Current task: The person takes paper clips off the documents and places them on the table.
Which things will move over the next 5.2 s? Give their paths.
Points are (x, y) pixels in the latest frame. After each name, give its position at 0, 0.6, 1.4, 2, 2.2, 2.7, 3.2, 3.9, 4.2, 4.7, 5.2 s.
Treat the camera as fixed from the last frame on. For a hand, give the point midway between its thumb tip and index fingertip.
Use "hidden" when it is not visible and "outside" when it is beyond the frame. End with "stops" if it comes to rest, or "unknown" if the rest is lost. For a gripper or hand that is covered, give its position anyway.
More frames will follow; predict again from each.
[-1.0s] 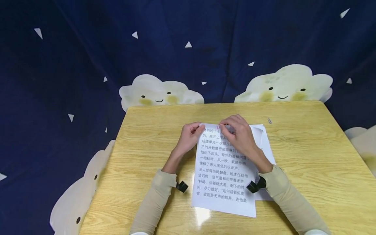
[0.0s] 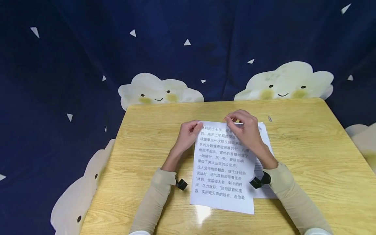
document with large Chinese text: (224, 165) (223, 164) (223, 162) (221, 160) (220, 160) (219, 158) stops
red paper clip: (224, 119) (226, 119) (232, 119) (235, 117) (237, 117) (240, 116) (244, 114) (257, 110) (261, 110) (265, 110) (268, 113)
left hand: (205, 128) (204, 126) (203, 125) (201, 123) (200, 123) (199, 122) stops
right hand: (228, 119) (229, 119) (234, 118) (238, 116) (240, 115) (243, 112) (248, 110) (259, 106) (263, 105) (269, 105) (272, 107)

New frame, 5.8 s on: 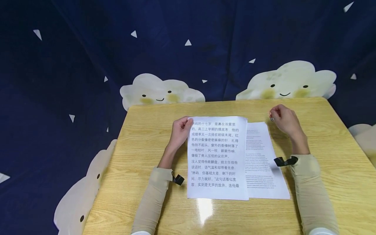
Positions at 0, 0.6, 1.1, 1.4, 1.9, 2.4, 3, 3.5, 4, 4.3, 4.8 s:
document with large Chinese text: (218, 156) (218, 156) (218, 156) (218, 156) (217, 155) (215, 155) (214, 155) (212, 154) (210, 154) (209, 154) (206, 155)
red paper clip: (270, 116) (274, 117) (276, 119) (277, 119) hidden hidden hidden hidden hidden hidden hidden
left hand: (195, 122) (195, 123) (195, 123) (195, 123) (194, 122) (193, 122) (192, 122) (190, 122) (188, 122) stops
right hand: (273, 111) (278, 114) (279, 116) (280, 117) (281, 117) (282, 116) stops

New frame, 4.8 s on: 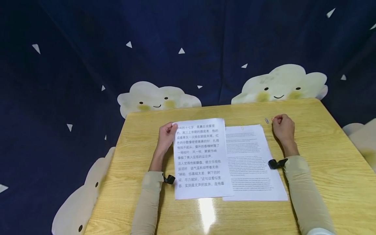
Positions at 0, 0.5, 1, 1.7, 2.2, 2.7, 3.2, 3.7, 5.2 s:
document with large Chinese text: (201, 158) (196, 158) (192, 157) (189, 157) stops
left hand: (180, 126) (176, 127) (173, 126) (171, 126) (171, 127) (171, 125) (170, 123) (170, 122) (202, 125)
right hand: (278, 118) (278, 118) (277, 117) (269, 112) (268, 113) (265, 114) (264, 115) (264, 115) (253, 110)

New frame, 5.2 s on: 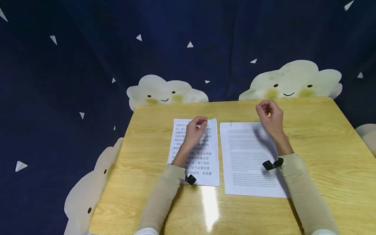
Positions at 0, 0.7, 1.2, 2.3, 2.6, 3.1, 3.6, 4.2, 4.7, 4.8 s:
document with small dense text: (251, 157) (251, 157) (251, 157) (251, 159) (251, 160) (252, 164) (250, 166) (251, 168) (241, 158) (240, 158)
yellow paper clip: (249, 124) (249, 124) (249, 124) (251, 123) (250, 123) (252, 124) (253, 126) (255, 128) (244, 119) (243, 118)
left hand: (208, 120) (224, 124) (226, 126) (229, 128) (228, 128) (228, 129) (228, 131) (228, 131) (218, 123) (217, 122)
right hand: (260, 107) (253, 115) (250, 118) (255, 116) (255, 115) (253, 114) (248, 119) (253, 118) (248, 117) (248, 117)

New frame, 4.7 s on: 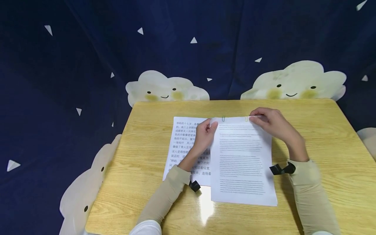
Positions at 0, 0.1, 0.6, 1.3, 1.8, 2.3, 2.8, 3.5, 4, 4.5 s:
yellow paper clip: (247, 119) (246, 118) (244, 118) (245, 118) (246, 119) (246, 118) (246, 118) (247, 118) (251, 113) (264, 109)
right hand: (251, 118) (251, 117) (248, 115) (248, 117) (248, 116) (248, 117) (248, 117) (249, 116) (255, 112) (266, 108)

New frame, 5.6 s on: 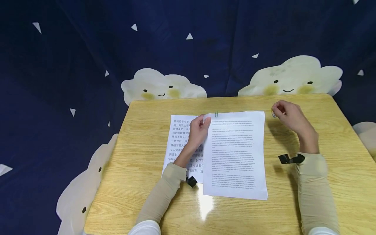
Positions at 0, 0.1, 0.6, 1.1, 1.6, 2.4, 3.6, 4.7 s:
yellow paper clip: (272, 111) (273, 112) (277, 114) (282, 118) (285, 120) (285, 120) hidden hidden
right hand: (274, 108) (275, 109) (278, 112) (284, 118) (288, 121) (289, 121) (278, 107) (248, 117)

